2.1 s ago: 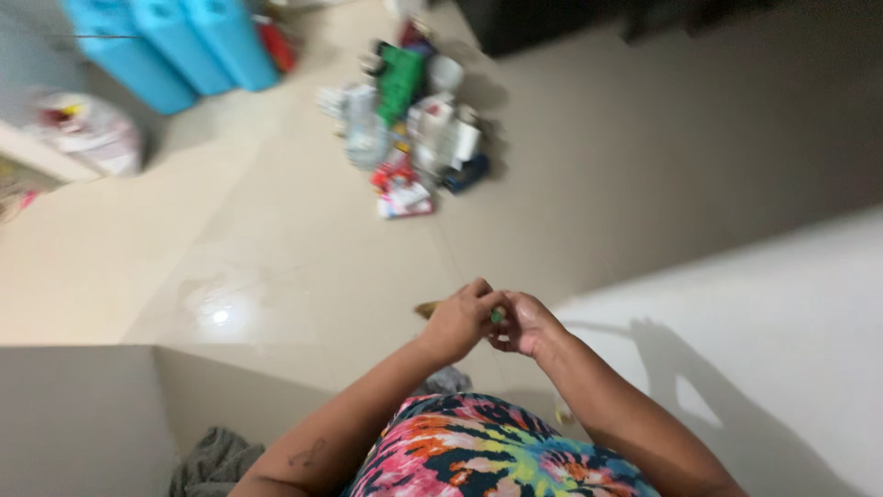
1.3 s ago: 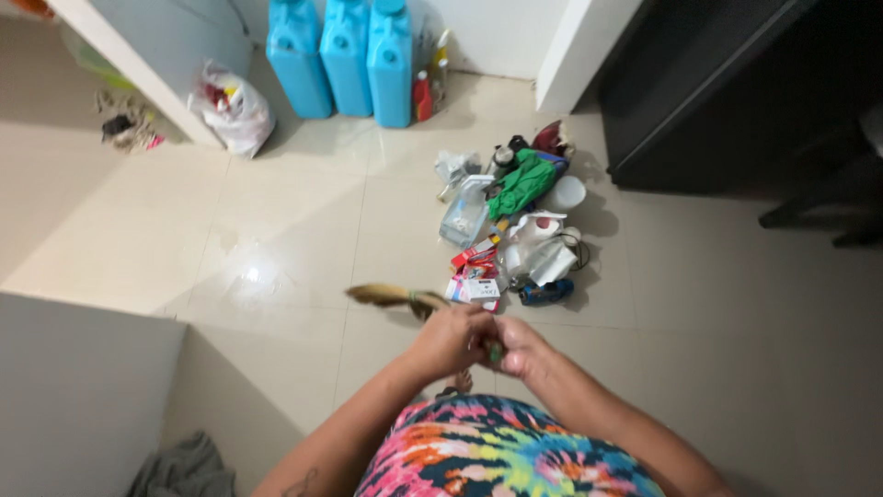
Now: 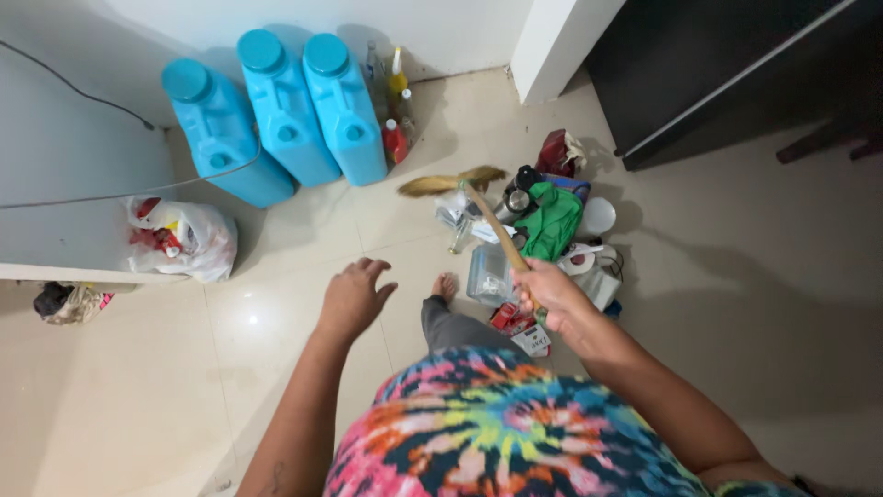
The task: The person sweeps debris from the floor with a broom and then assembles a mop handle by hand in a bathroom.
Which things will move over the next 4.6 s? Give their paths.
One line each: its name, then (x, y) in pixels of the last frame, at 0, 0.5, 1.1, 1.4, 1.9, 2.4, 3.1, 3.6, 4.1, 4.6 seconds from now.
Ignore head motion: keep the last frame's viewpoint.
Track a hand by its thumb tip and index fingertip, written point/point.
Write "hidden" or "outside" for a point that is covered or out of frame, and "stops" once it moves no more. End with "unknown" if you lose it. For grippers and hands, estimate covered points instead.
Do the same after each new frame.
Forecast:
grass broom with wooden handle: (473, 196) (484, 100) (544, 41) (512, 81) (556, 55) (534, 39) (530, 36) (522, 26) (495, 42) (490, 33)
left hand: (396, 286)/(386, 270) (393, 190)/(387, 175) (389, 104)/(389, 93) (388, 63)/(388, 52) (397, 66)/(398, 57) (392, 66)/(392, 59) (404, 40)/(410, 20) (422, 20)/outside (405, 31)/(410, 6) (395, 52)/(399, 31)
right hand: (512, 272)/(512, 271) (515, 171)/(514, 175) (530, 108)/(524, 111) (498, 122)/(491, 124) (527, 120)/(522, 122) (510, 123)/(504, 124) (498, 89)/(492, 92) (497, 99)/(490, 103) (479, 111)/(478, 113) (487, 100)/(482, 107)

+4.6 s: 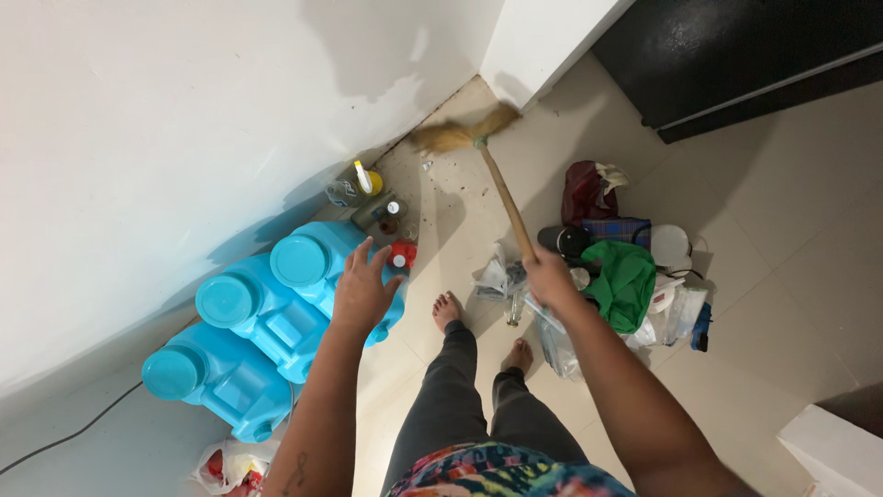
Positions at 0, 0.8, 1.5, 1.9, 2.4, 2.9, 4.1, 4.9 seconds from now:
grass broom with wooden handle: (486, 155) (452, 135) (454, 163) (434, 166) (440, 180) (446, 164) (529, 138) (635, 117)
left hand: (400, 282)/(387, 248) (397, 288)/(384, 256) (400, 292)/(387, 261) (403, 296)/(389, 267) (407, 297)/(394, 266) (411, 298)/(399, 268) (409, 304)/(397, 276) (423, 299)/(414, 270)
right hand: (526, 258)/(519, 260) (509, 263)/(504, 250) (520, 282)/(514, 267) (502, 273)/(497, 259) (502, 281)/(496, 270) (506, 261)/(501, 258) (529, 240)/(521, 239) (586, 235)/(575, 232)

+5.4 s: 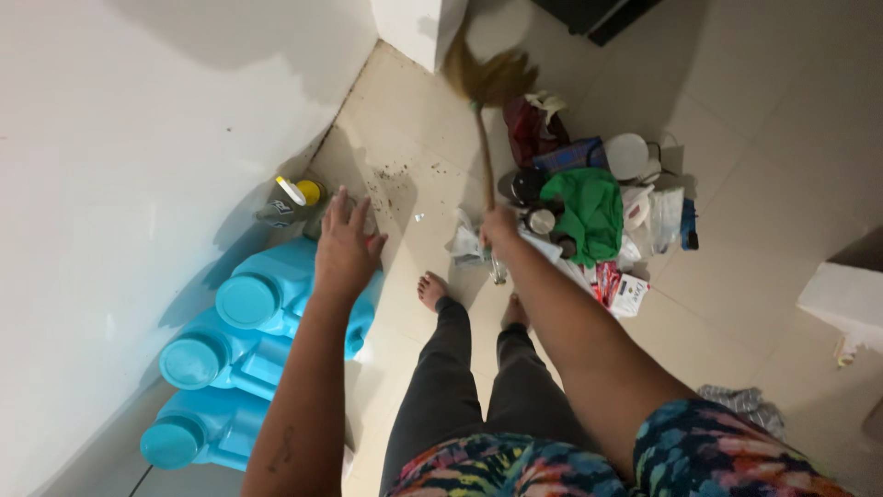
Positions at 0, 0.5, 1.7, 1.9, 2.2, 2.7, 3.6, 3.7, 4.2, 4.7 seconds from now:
grass broom with wooden handle: (479, 117) (453, 182) (445, 182) (442, 180) (444, 179) (449, 180) (395, 156) (402, 178) (410, 180) (403, 178)
left hand: (385, 238)/(366, 197) (407, 270)/(391, 234) (374, 327)/(359, 298) (364, 334)/(349, 306) (370, 329)/(356, 301) (386, 318)/(374, 290) (376, 326)/(361, 298) (378, 328)/(364, 301) (391, 331)/(378, 305) (390, 350)/(373, 326)
right hand: (486, 208)/(478, 210) (510, 321)/(501, 312) (485, 265)/(481, 273) (482, 263)/(479, 271) (490, 263)/(489, 271) (501, 264)/(493, 267) (447, 261)/(445, 261) (461, 264)/(460, 264) (498, 293)/(491, 285) (469, 254)/(469, 248)

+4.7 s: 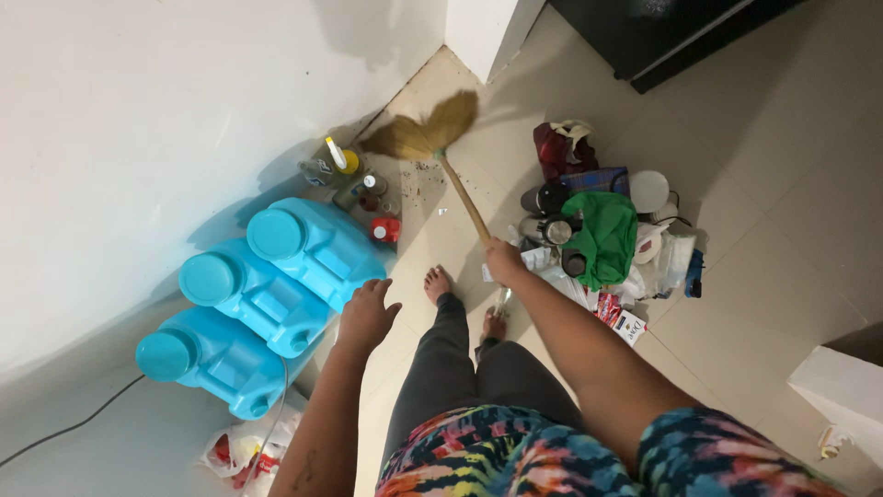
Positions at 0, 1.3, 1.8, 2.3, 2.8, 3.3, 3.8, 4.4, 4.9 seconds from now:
grass broom with wooden handle: (443, 162) (475, 222) (505, 198) (487, 250) (486, 199) (443, 283) (483, 220) (439, 300) (448, 356)
left hand: (398, 306)/(388, 281) (440, 353)/(426, 329) (452, 360)/(438, 333) (440, 388)/(424, 361) (388, 366)/(382, 338) (337, 364)/(339, 336) (359, 355)/(363, 323) (347, 399)/(352, 366) (358, 411)/(365, 380)
right hand: (486, 244)/(487, 240) (564, 325)/(556, 310) (527, 258)/(525, 271) (562, 349)/(554, 344) (501, 268)/(495, 284) (458, 386)/(453, 387) (477, 338)/(479, 326) (450, 390)/(450, 381) (448, 448)/(454, 435)

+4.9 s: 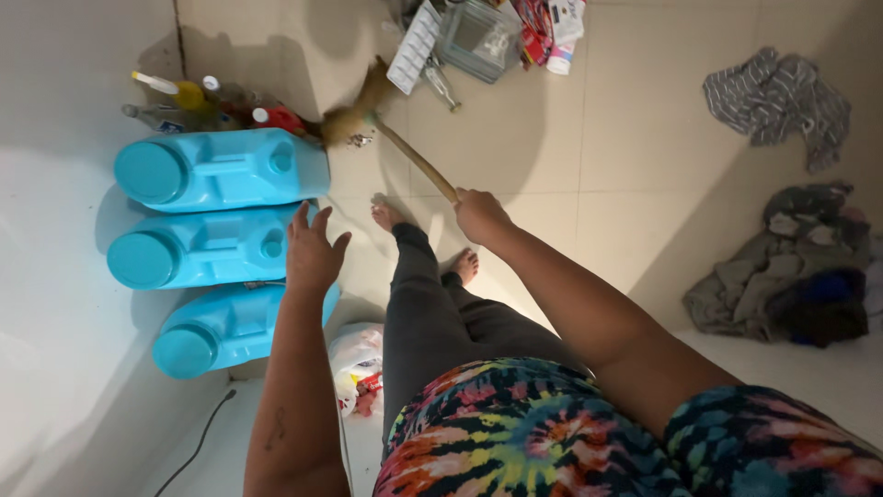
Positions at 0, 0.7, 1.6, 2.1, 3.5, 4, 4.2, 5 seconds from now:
grass broom with wooden handle: (379, 126) (362, 122) (443, 168) (365, 138) (565, 222) (450, 200) (483, 202) (647, 290)
left hand: (347, 237)/(327, 208) (345, 232)/(332, 199) (364, 225)/(359, 191) (355, 227)/(352, 192) (487, 262)/(487, 229) (424, 266)/(419, 232) (432, 267)/(429, 234) (585, 273)/(604, 231)
right hand: (456, 204)/(457, 196) (427, 190)/(424, 189) (513, 235)/(506, 222) (461, 212)/(449, 195) (665, 293)/(647, 277) (501, 246)/(498, 244) (532, 247)/(531, 247) (684, 353)/(681, 357)

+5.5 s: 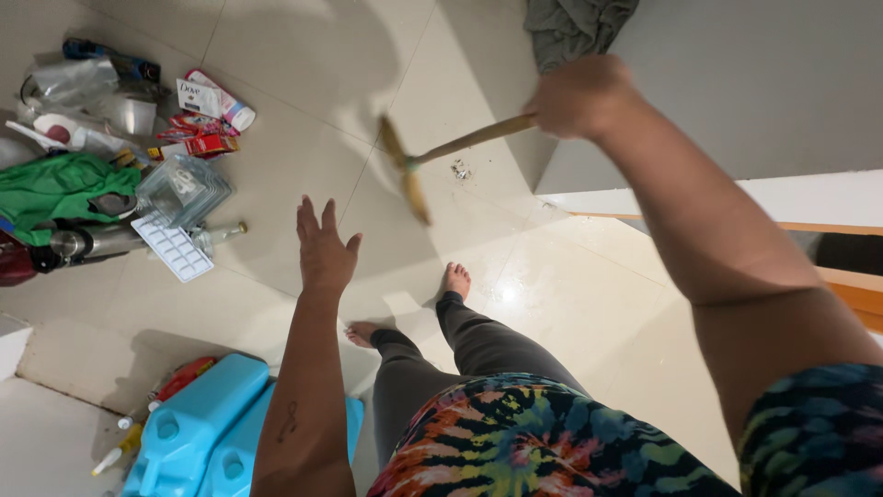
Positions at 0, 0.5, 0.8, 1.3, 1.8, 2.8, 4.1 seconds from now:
grass broom with wooden handle: (421, 159) (441, 172) (478, 156) (515, 140) (532, 135) (540, 170) (540, 170)
left hand: (361, 238)/(329, 201) (364, 237)/(336, 199) (382, 223)/(358, 182) (400, 221)/(382, 178) (394, 232)/(376, 192) (466, 275)/(489, 218) outside
right hand: (558, 111)/(533, 124) (513, 161)/(519, 155) (561, 156)/(567, 155) (603, 149)/(612, 143) (638, 165)/(654, 144) (610, 346)/(686, 314) outside

